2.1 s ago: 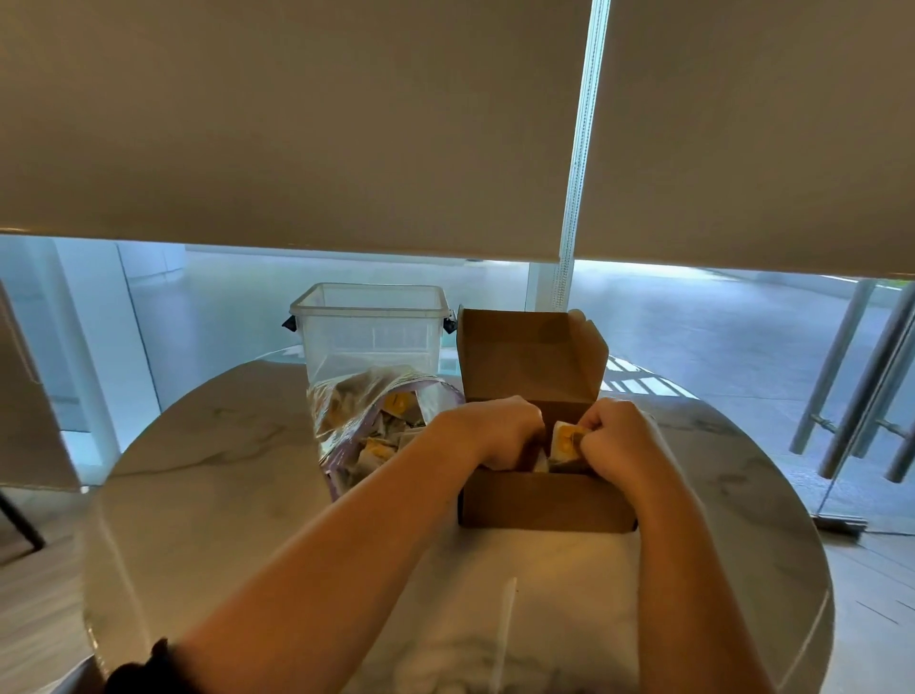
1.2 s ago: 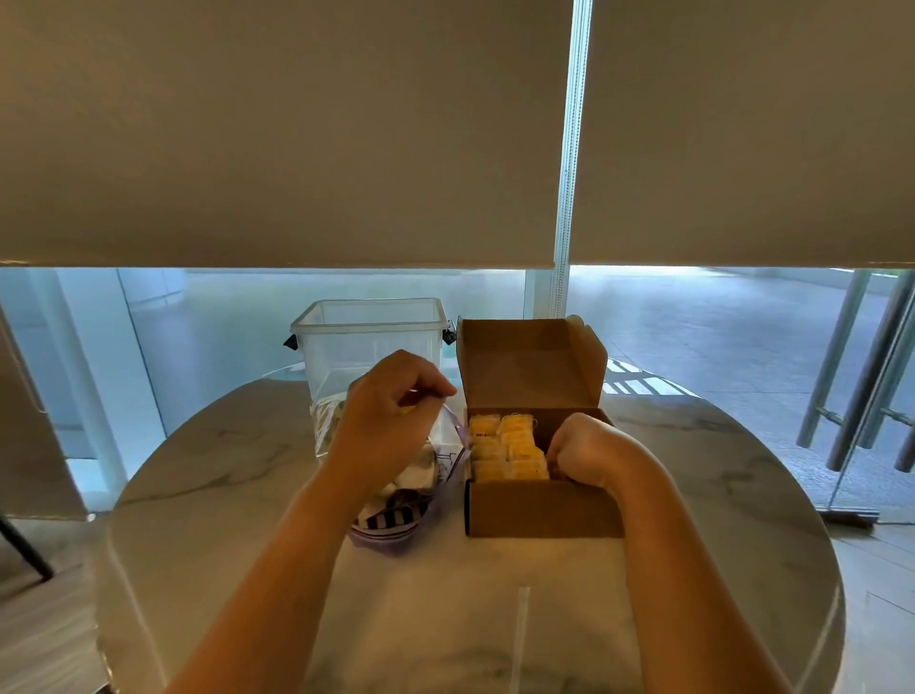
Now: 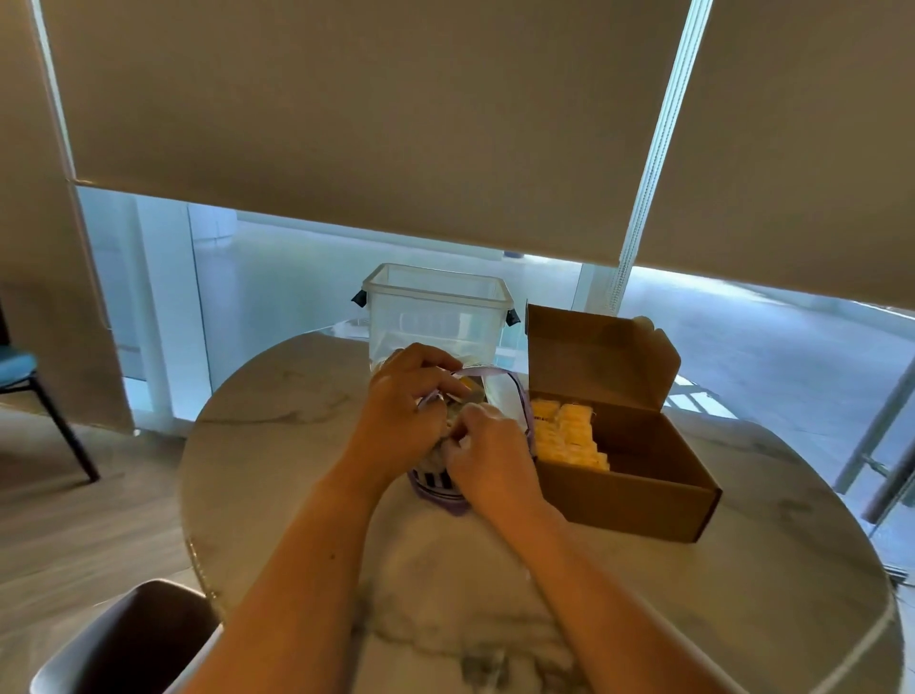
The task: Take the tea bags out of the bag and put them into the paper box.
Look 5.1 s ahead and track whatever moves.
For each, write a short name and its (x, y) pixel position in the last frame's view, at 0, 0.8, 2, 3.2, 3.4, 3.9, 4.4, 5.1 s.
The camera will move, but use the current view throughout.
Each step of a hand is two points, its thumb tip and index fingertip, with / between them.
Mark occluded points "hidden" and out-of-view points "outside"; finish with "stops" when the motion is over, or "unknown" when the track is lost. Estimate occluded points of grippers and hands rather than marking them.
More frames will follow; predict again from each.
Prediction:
clear zip bag with purple rim: (455, 434) (448, 407) (448, 407) (448, 407) (448, 407) (448, 407) (466, 438) (470, 452)
tea bag with yellow tag: hidden (508, 373) (578, 384) (609, 432) stops
left hand: (438, 395)/(468, 392) (487, 375)/(513, 420) (517, 410)/(529, 392) (554, 453)/(559, 451) (555, 454)/(560, 451) (531, 415)/(538, 406) (443, 382)/(468, 379) (494, 396)/(493, 402)
right hand: (449, 428)/(448, 421) (517, 390)/(517, 373) (583, 384)/(585, 374) (615, 441)/(620, 438) (620, 423)/(624, 426) (641, 400)/(635, 410) (471, 459)/(465, 432) (523, 384)/(507, 370)

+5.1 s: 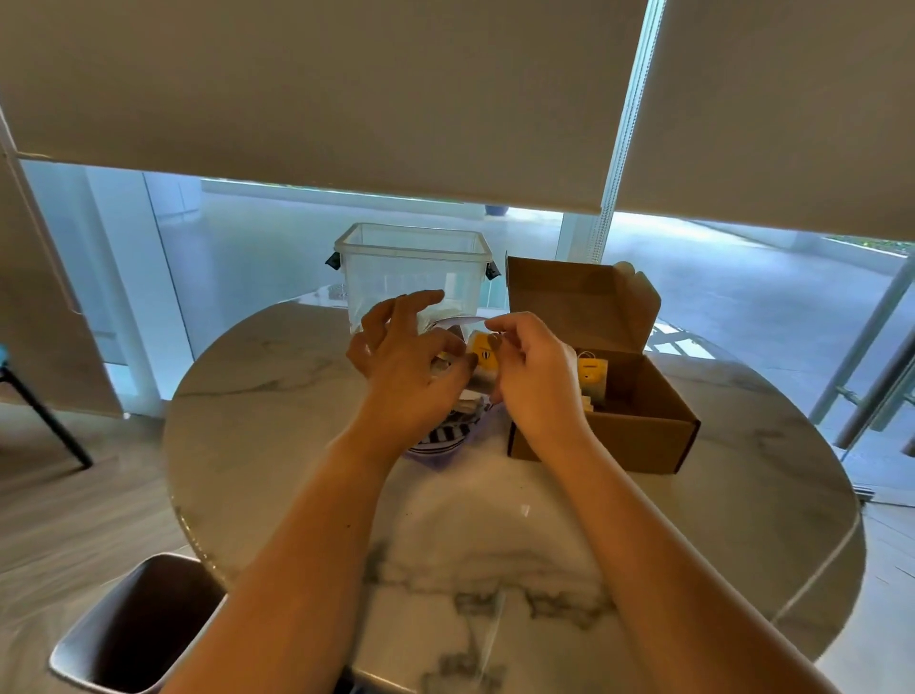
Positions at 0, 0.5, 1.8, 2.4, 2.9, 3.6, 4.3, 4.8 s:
clear zip bag with purple rim: (449, 401) (418, 363) (418, 363) (418, 363) (444, 379) (446, 395) (422, 358) (422, 358)
tea bag with yellow tag: (483, 358) (524, 347) (590, 375) stops
tea bag with yellow tag: hidden hidden hidden hidden hidden (464, 365) (549, 342) (637, 349)
left hand: (473, 346)/(473, 354) (506, 355)/(500, 351) (534, 393)/(546, 388) (519, 385)/(533, 382) (413, 345)/(438, 352) (427, 349)/(448, 343) (519, 357)/(508, 324) (518, 362)/(512, 342)
right hand: (502, 334)/(485, 320) (533, 349)/(527, 339) (605, 382)/(610, 383) (622, 358)/(620, 367) (439, 394)/(433, 386) (476, 344)/(465, 336) (545, 339)/(540, 325) (648, 330)/(641, 319)

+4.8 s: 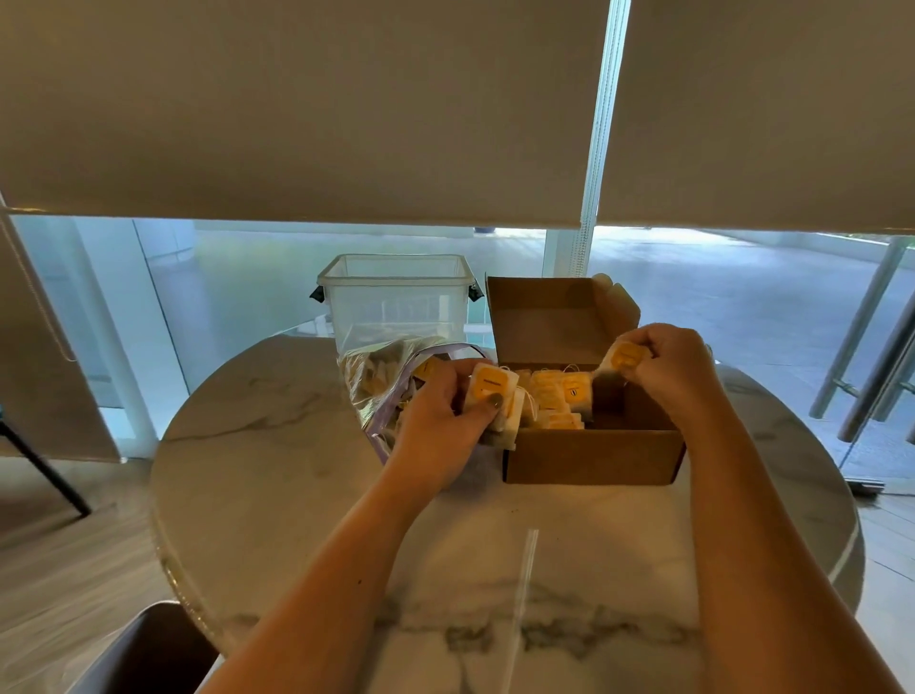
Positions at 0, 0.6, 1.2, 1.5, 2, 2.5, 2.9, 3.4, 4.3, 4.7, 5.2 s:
clear zip bag with purple rim: (395, 386) (395, 386) (395, 386) (395, 386) (395, 386) (395, 386) (395, 386) (395, 386) (427, 418) (427, 405) (421, 420)
tea bag with yellow tag: (619, 362) (581, 393) hidden hidden hidden hidden hidden hidden hidden hidden hidden
tea bag with yellow tag: (489, 391) (506, 404) (501, 388) (529, 360) (580, 400) (577, 399) hidden hidden hidden hidden hidden
tea bag with yellow TEA tag: (508, 422) (524, 432) (518, 423) (529, 414) (521, 409) (523, 408) (527, 384) (585, 402) (585, 407) stops
left hand: (499, 386)/(492, 365) (515, 402)/(510, 378) (510, 384)/(497, 364) (531, 417)/(518, 379) (520, 407)/(509, 375) (522, 404)/(506, 372) (516, 393)/(502, 364) (523, 415)/(524, 393) (403, 382)/(413, 354) (391, 375)/(416, 358) (395, 369)/(416, 348)
right hand: (628, 343)/(621, 332) (591, 395)/(595, 385) (515, 373)/(511, 368) (531, 356)/(530, 350) (582, 407)/(591, 407) (591, 358)/(595, 356) (542, 390)/(534, 378) (598, 405)/(597, 406) (468, 398)/(442, 383) (428, 439)/(397, 411) (449, 379)/(428, 364)

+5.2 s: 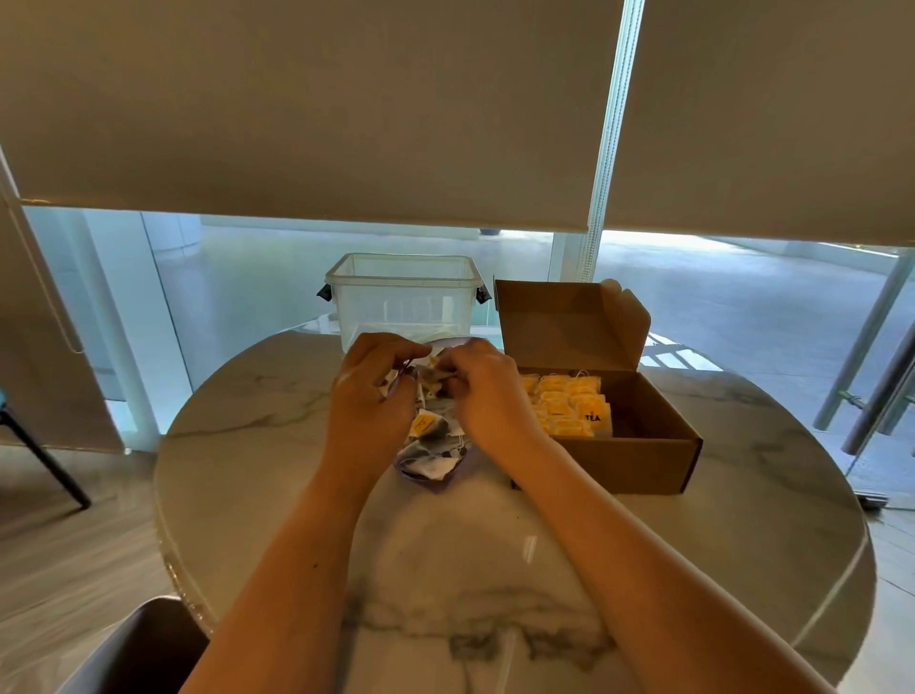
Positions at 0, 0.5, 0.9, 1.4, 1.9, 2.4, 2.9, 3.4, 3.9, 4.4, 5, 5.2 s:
clear zip bag with purple rim: (429, 422) (413, 392) stops
tea bag with yellow tag: hidden (533, 392) (520, 409) (550, 382) (544, 379) (542, 382) (542, 368) (606, 415) (604, 426) (604, 426) hidden hidden
tea bag with yellow tag: hidden (509, 335) (479, 361) (503, 382) (495, 388) (487, 394) (482, 391) (483, 395) (511, 399) (539, 371) (608, 425) (599, 421)
tea bag with yellow tag: hidden hidden hidden hidden hidden hidden hidden hidden (483, 401) (488, 404) (488, 406) (498, 422)
left hand: (403, 370)/(424, 350) (480, 350)/(466, 318) (496, 364)/(492, 333) (512, 384)/(518, 361) (531, 398)/(536, 399) (526, 395)/(514, 369) (517, 376)/(495, 349) (512, 376)/(500, 361) (534, 407)/(501, 357) (528, 406)/(502, 358) (525, 405)/(509, 371) (517, 417)/(511, 368)
right hand: (456, 381)/(435, 365) (511, 357)/(499, 334) (492, 378)/(483, 366) (532, 343)/(527, 347) (539, 322)/(532, 302) (544, 323)/(519, 309) (546, 369)/(540, 361) (612, 418)/(611, 423) (549, 369)/(552, 369) (540, 362)/(539, 355) (615, 420)/(601, 424) (609, 414)/(595, 413)

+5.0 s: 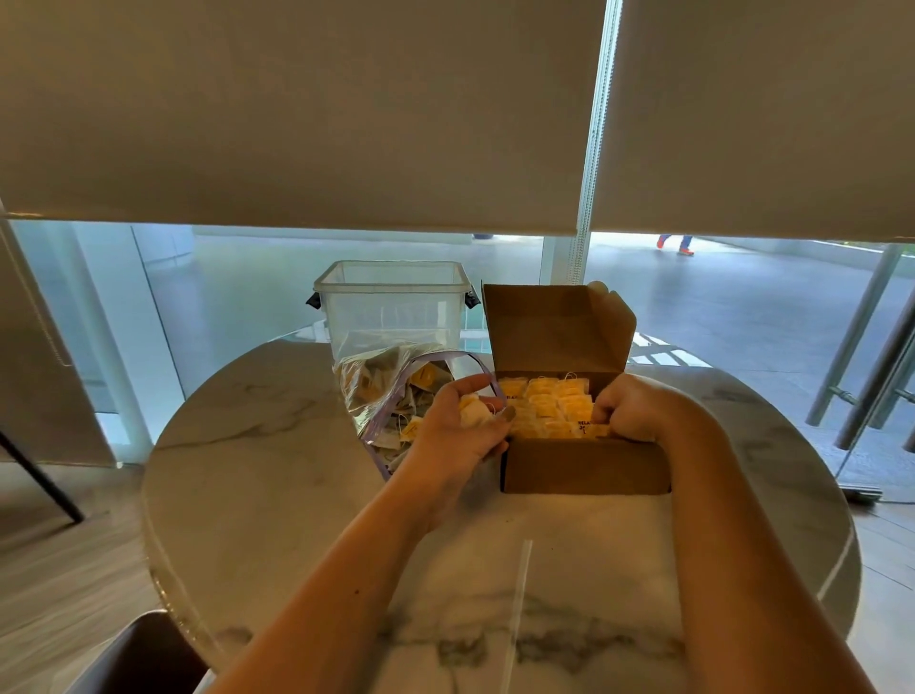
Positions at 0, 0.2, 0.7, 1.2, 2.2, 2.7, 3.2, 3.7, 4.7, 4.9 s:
tea bag with yellow tag: (475, 411) (486, 427) (499, 405) (512, 380) (516, 383) (613, 418) (592, 423) hidden hidden hidden
tea bag with yellow tag: hidden hidden hidden (473, 403) (463, 404) (480, 423) (482, 414) (503, 397) (578, 355) (631, 416)
left hand: (512, 408)/(495, 375) (503, 421)/(497, 372) (527, 415)/(499, 362) (502, 390)/(500, 378) (501, 384)/(508, 389) (517, 432)/(513, 401) (509, 388)/(518, 396) (517, 405)/(500, 367) (525, 415)/(505, 372) (528, 447)/(524, 399)
right hand: (603, 421)/(590, 426) (597, 415)/(584, 414) (535, 365)/(539, 364) (529, 377)/(516, 367) (520, 378)/(514, 373) (622, 413)/(611, 411) (604, 413)/(598, 420) (523, 394)/(519, 391) (581, 354)/(580, 346) (630, 418)/(629, 406)

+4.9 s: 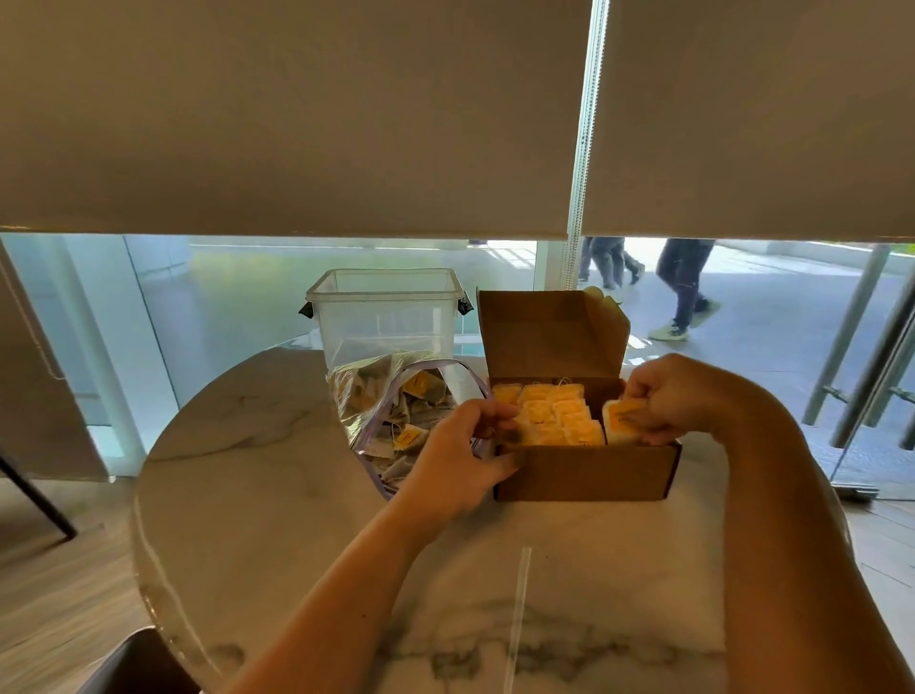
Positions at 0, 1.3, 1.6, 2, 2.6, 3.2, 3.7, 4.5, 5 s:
clear zip bag with purple rim: (396, 412) (439, 430) (418, 426) (415, 425) (409, 432) (377, 405) stops
tea bag with yellow TEA tag: hidden hidden hidden hidden (433, 424) (472, 396) (464, 417) (461, 397) (444, 394)
tea bag with yellow tag: hidden hidden hidden hidden (451, 377) (506, 354) (468, 386) (508, 364) (462, 357)
left hand: (521, 454)/(516, 406) (408, 417)/(435, 402) (367, 411)/(406, 380) (371, 405)/(406, 377) (383, 379)/(409, 350) (482, 395)/(461, 359) (459, 370)/(486, 367) (462, 383)/(459, 371) (471, 376)/(480, 360)
right hand: (623, 422)/(622, 411) (521, 387)/(510, 371) (423, 449)/(396, 406) (423, 451)/(407, 433) (439, 403)/(430, 376) (503, 367)/(488, 344) (464, 387)/(454, 358) (504, 368)/(500, 351) (477, 362)/(459, 342)

